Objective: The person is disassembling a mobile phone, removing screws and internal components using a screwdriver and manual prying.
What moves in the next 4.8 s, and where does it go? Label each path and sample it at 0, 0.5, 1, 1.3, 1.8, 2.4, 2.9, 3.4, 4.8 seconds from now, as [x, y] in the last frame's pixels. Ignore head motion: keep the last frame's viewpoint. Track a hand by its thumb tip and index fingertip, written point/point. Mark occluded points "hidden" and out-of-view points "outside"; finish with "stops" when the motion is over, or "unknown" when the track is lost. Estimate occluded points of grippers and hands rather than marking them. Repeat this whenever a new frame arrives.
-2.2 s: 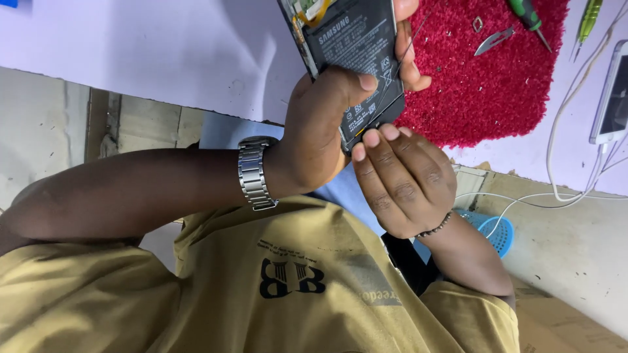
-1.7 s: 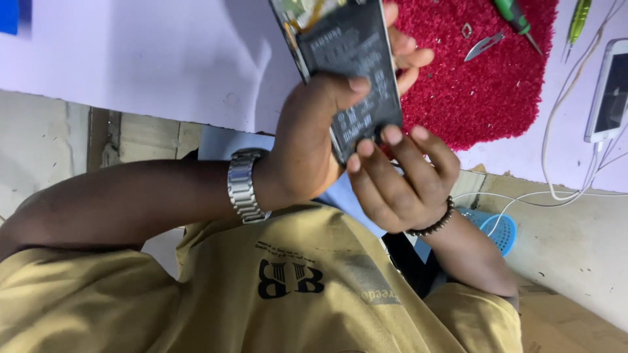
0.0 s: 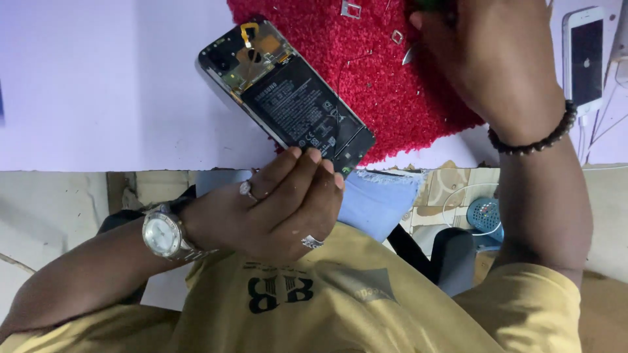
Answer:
opened Samsung phone: [286, 103] [285, 78] [281, 82] [283, 77] [283, 79] [285, 78] [286, 80] [283, 81] [277, 78]
green screwdriver with black cap: [428, 6] [462, 4] [505, 2] [526, 14] [517, 21] [477, 82] [456, 109] [452, 113] [448, 136]
left hand: [341, 189]/[331, 174] [345, 160]/[339, 154] [343, 185]/[341, 146] [339, 169]/[344, 147] [338, 168]/[344, 153] [352, 177]/[349, 147] [357, 170]/[341, 152] [349, 158]/[334, 158] [317, 151]/[343, 132]

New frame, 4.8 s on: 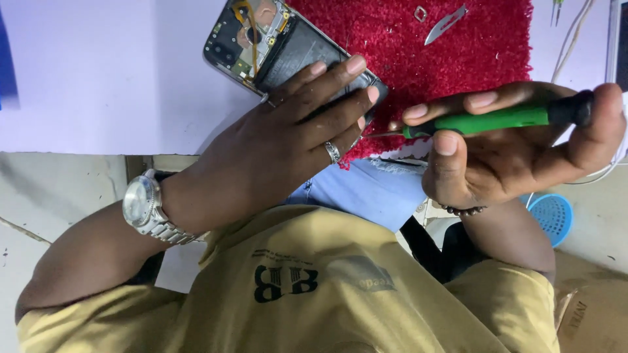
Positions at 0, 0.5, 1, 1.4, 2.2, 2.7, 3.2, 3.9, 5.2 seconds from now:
opened Samsung phone: [294, 59] [297, 63] [285, 95] [294, 86] [299, 80] [301, 66] [296, 68] [296, 68] [299, 60]
green screwdriver with black cap: [481, 122] [499, 68] [478, 45] [473, 42] [476, 38] [529, 80] [522, 87] [517, 88] [506, 37]
left hand: [335, 138]/[363, 118] [340, 161]/[361, 124] [334, 186]/[326, 175] [358, 171]/[354, 134] [379, 162]/[359, 136] [348, 192]/[377, 112] [341, 177]/[361, 114] [341, 177]/[362, 114] [357, 161]/[372, 116]
right hand: [457, 117]/[614, 109] [463, 103]/[606, 66] [478, 44]/outside [475, 44]/outside [470, 46]/outside [504, 68]/[607, 14] [509, 84]/outside [486, 95]/outside [445, 94]/[595, 47]

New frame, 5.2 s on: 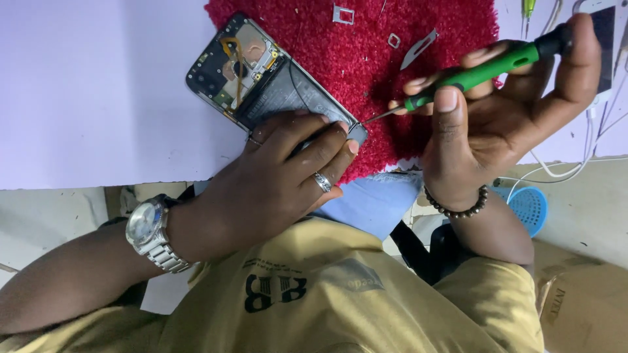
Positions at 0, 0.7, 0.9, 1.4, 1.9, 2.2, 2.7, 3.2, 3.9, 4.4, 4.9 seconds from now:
green screwdriver with black cap: [473, 76] [434, 123] [437, 113] [433, 125] [419, 138] [442, 127] [440, 116] [432, 127] [439, 124] [475, 55] [498, 10]
left hand: [341, 187]/[352, 145] [339, 188]/[352, 146] [320, 201]/[349, 146] [307, 170]/[347, 146] [307, 173]/[350, 147] [318, 185]/[351, 149] [315, 180]/[348, 146] [309, 216]/[342, 153] [308, 213]/[347, 148] [309, 190]/[347, 150] [358, 148]/[365, 108]
right hand: [420, 122]/[553, 98] [424, 135]/[440, 89] [381, 120]/[423, 89] [394, 139]/[464, 85] [379, 151]/[409, 121] [373, 159]/[426, 97] [382, 156]/[455, 67] [381, 147]/[452, 102] [373, 135]/[465, 93] outside outside

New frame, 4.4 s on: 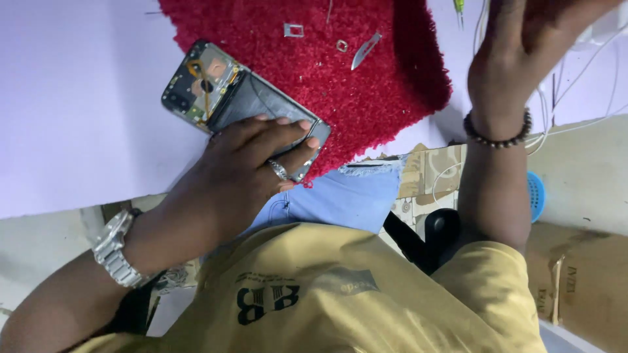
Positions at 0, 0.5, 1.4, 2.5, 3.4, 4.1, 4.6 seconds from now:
green screwdriver with black cap: [403, 44] [424, 7] [433, 10] [414, 66] [411, 70] [415, 84] [413, 94]
left hand: [286, 187]/[313, 145] [323, 142]/[320, 104] [323, 140]/[323, 104] [293, 132]/[321, 103] [294, 141]/[321, 106] stops
right hand: outside outside outside [383, 69]/[480, 26] [379, 76]/[477, 32] [377, 81]/[485, 48] [381, 91]/[484, 68]

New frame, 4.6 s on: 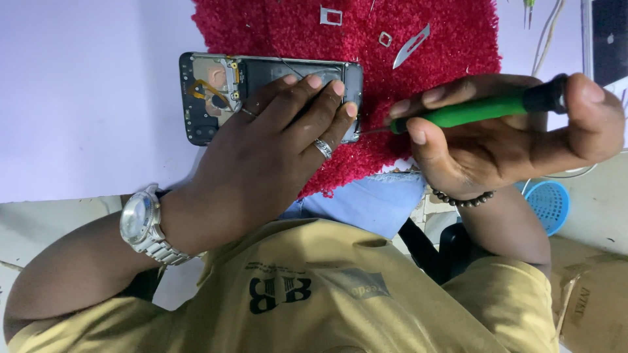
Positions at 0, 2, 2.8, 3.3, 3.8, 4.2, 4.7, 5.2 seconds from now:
green screwdriver with black cap: [466, 113] [428, 136] [426, 134] [416, 137] [442, 126] [455, 119] [445, 121] [426, 128]
right hand: [424, 101]/[571, 99] [488, 141]/[411, 125] [370, 163]/[414, 120] [350, 158]/[397, 131] [404, 129]/[402, 100] [410, 109]/[409, 119] [403, 122]/[399, 110] [363, 150]/[394, 130]

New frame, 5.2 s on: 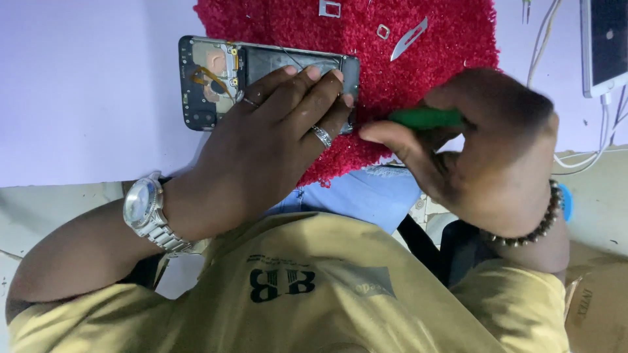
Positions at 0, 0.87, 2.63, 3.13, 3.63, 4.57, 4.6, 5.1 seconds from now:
opened Samsung phone: [269, 87] [271, 89] [268, 84] [268, 84] [264, 77] [257, 93] stops
green screwdriver with black cap: [422, 119] [406, 135] outside outside outside outside outside outside
left hand: [315, 129]/[348, 100] [319, 131]/[348, 107] [336, 211]/[349, 107] [341, 201]/[350, 108] [281, 140]/[275, 7] [248, 146]/[269, 59] stops
right hand: [360, 141]/[391, 122] [387, 143]/[366, 112] outside unknown

